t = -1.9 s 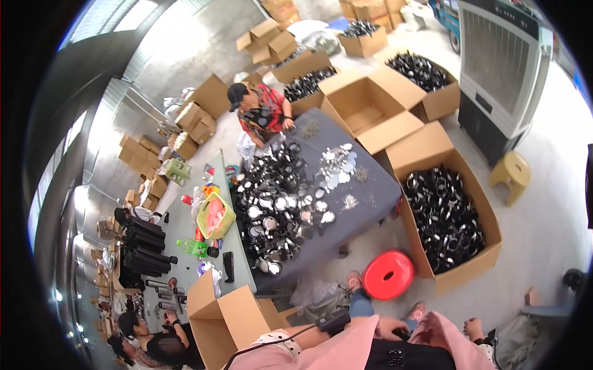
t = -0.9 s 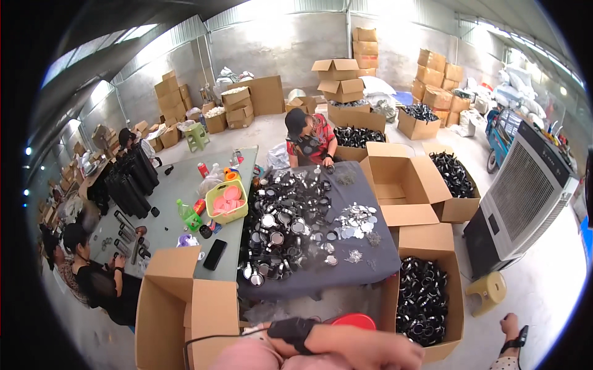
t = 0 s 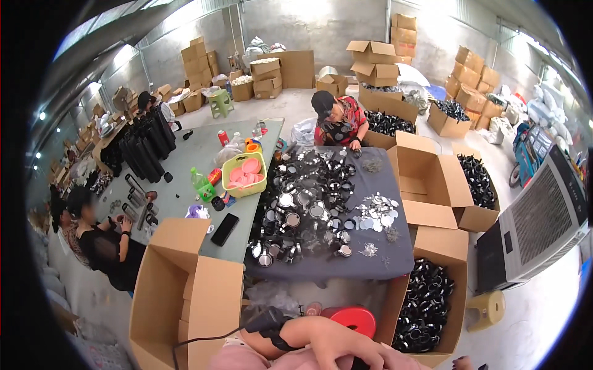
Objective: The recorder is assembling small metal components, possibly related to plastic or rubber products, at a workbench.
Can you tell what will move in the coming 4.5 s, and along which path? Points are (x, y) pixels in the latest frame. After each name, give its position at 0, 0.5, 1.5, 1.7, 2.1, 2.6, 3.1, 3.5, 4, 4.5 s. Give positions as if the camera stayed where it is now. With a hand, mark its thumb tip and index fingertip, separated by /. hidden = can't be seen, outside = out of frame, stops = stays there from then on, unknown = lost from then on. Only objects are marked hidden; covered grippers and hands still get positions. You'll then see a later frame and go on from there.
small black block tool: hidden hidden hidden hidden hidden hidden (336, 136) (327, 135) (358, 169) (360, 221)
left hand: outside (289, 286)/(300, 290) (332, 294)/(329, 294) (332, 286)/(331, 287) (345, 256)/(343, 258) (335, 187)/(337, 189) (340, 148)/(340, 141) (332, 147)/(333, 144) (360, 171)/(360, 166) (360, 218)/(360, 221)
right hand: (437, 345)/(440, 343) (435, 320)/(438, 319) (414, 349)/(418, 350) (411, 346)/(414, 348) (420, 354)/(422, 354) (419, 307)/(422, 308) (407, 267)/(414, 262) (407, 264)/(410, 265) (408, 262)/(412, 261) (408, 256)/(411, 258)

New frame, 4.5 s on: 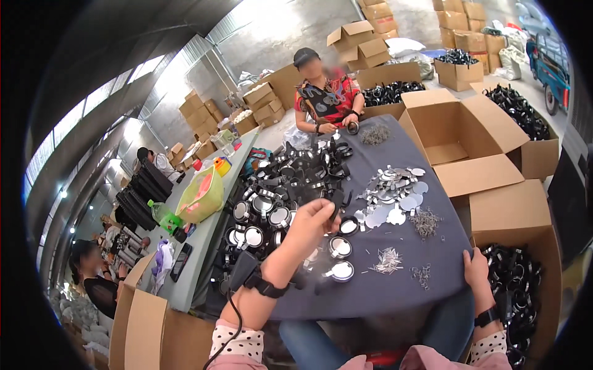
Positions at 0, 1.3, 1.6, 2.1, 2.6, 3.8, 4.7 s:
small black block tool: (334, 209) (483, 319) hidden hidden hidden hidden (408, 210)
black ring handle with steel band: hidden hidden (484, 329) (525, 324) (466, 314) (385, 291) (378, 280)
left hand: (330, 204)/(336, 210) (397, 304)/(400, 285) unknown
right hand: (466, 252)/(472, 253) (480, 319)/(483, 322) (477, 337)/(481, 336) (519, 325)/(515, 332) (461, 328)/(457, 328) (407, 214)/(407, 210) (395, 218)/(400, 212)

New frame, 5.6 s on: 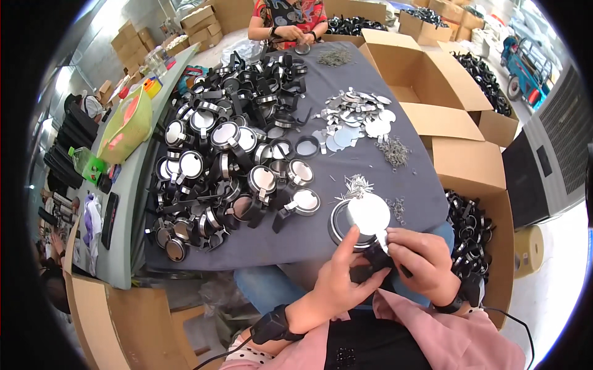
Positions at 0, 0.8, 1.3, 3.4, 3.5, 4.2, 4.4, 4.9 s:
small black block tool: (405, 269) (399, 274) hidden (396, 239) (397, 241) (415, 236) (409, 216) (379, 201)
black ring handle with steel band: (352, 225) (357, 228) (351, 230) (348, 232) (349, 232) (359, 227) (357, 223) (324, 229)
round metal lid with tab: (369, 213) (361, 223) (351, 226) (349, 224) (350, 224) (359, 221) (357, 216) (323, 224)
left hand: (385, 270)/(351, 226) (380, 271)/(372, 234) (373, 273)/(361, 240) (373, 270)/(364, 234) (371, 270)/(365, 235) (350, 246)/(356, 231) (346, 245)/(353, 226) (316, 238)/(318, 229)
right hand: (392, 258)/(392, 245) (391, 261)/(388, 250) (393, 261)/(389, 250) (371, 251)/(378, 239) (372, 252)/(379, 239) (399, 258)/(401, 224) (400, 229)/(397, 214) (377, 201)/(378, 199)

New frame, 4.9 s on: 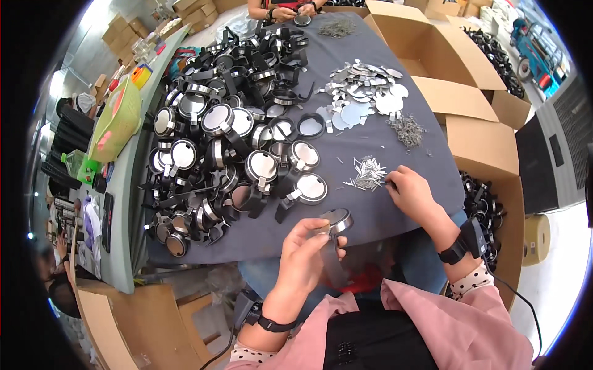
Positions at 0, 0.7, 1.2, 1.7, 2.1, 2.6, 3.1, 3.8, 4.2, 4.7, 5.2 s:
small black block tool: (392, 185) (405, 184) (430, 264) (429, 259) (413, 246) (425, 246) (429, 229) (420, 222) (405, 243) (405, 242) (399, 241)
black ring handle with steel band: (334, 223) (336, 228) (377, 232) (373, 230) (362, 225) (375, 236) (375, 231) (373, 220) (369, 234) stops
round metal lid with tab: (333, 217) (336, 222) (378, 225) (374, 222) (361, 218) (378, 227) (378, 221) (375, 211) (375, 215) stops
thin metal hinge pin: hidden (383, 180) (387, 258) (387, 253) hidden hidden hidden hidden hidden hidden hidden
left hand: (324, 234)/(326, 223) (329, 240)/(330, 227) (365, 262)/(369, 238) (367, 260)/(369, 236) (366, 256)/(366, 234) (372, 265)/(381, 243) (360, 262)/(379, 229) (361, 242)/(376, 215) (362, 254)/(383, 231) (365, 252)/(385, 229) (359, 251)/(378, 235)
right hand: (390, 185)/(391, 183) (388, 192)/(388, 187) (389, 263)/(397, 254) (393, 255)/(397, 250) (381, 256)/(382, 248) (395, 262)/(398, 249) (393, 250)/(402, 238) (393, 245)/(396, 230) (389, 259)/(363, 242) (387, 265)/(365, 243) (383, 267)/(362, 246)

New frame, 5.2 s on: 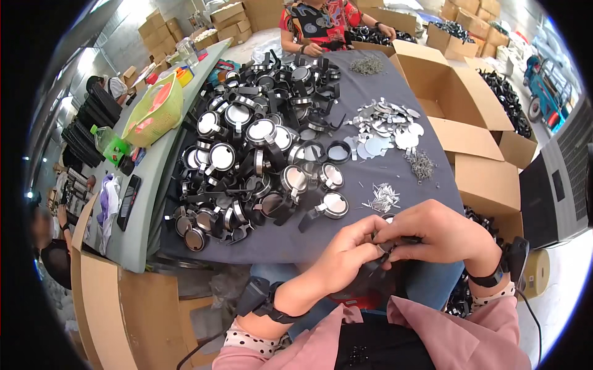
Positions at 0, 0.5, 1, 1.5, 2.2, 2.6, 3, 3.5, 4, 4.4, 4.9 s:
small black block tool: (410, 240) (409, 243) (394, 239) (387, 248) (387, 244) (389, 245) (389, 246) (387, 244) (391, 243) (391, 255) hidden
black ring handle with steel band: (386, 238) (388, 238) (379, 250) (375, 255) (373, 253) (374, 252) stops
round metal lid with tab: (389, 221) (392, 231) hidden hidden hidden hidden hidden hidden (378, 243) stops
left hand: (377, 250)/(393, 238) (382, 263)/(371, 245) (375, 260)/(364, 255) (369, 252)/(367, 263) (373, 263)/(368, 261) (371, 258)/(368, 263) (373, 252)/(368, 261) (371, 251)/(368, 260) (378, 263)/(364, 259) (377, 260)/(365, 259) (382, 259)/(366, 262)
right hand: (396, 262)/(381, 242) (397, 256)/(386, 240) (382, 254)/(379, 237) (377, 262)/(370, 249) (378, 256)/(371, 246) (380, 257)/(371, 246) (380, 257)/(372, 246) (376, 253)/(371, 241) (378, 258)/(381, 245) (390, 262)/(391, 253) (390, 259)/(394, 252)

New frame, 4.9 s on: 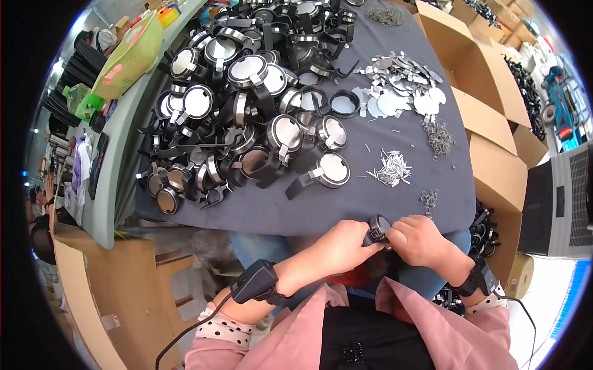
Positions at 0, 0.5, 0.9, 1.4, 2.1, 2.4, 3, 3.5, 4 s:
small black block tool: hidden hidden hidden hidden hidden hidden hidden (383, 95) (444, 209)
black ring handle with steel band: (378, 229) (380, 229) (377, 229) (322, 184) (298, 151) (326, 153) stops
round metal lid with tab: (383, 225) (385, 225) (381, 224) (323, 182) (299, 149) (327, 151) stops
black ring handle with steel band: hidden hidden hidden hidden (455, 245) (497, 232) (362, 207) (355, 203) (371, 208)
left hand: (382, 245)/(364, 245) (385, 244)/(367, 245) (382, 242)/(365, 242) (316, 201)/(305, 190) (277, 181)/(261, 172) (341, 200)/(337, 182) (366, 242)/(356, 217) (352, 240)/(341, 194) (377, 249)/(379, 209)
right hand: (391, 244)/(397, 239) (393, 245)/(401, 241) (389, 241)/(398, 237) (473, 254)/(476, 254) (448, 247)/(449, 250) (496, 242)/(496, 244) (410, 127)/(410, 131) (382, 99)/(382, 92) (423, 204)/(430, 204)

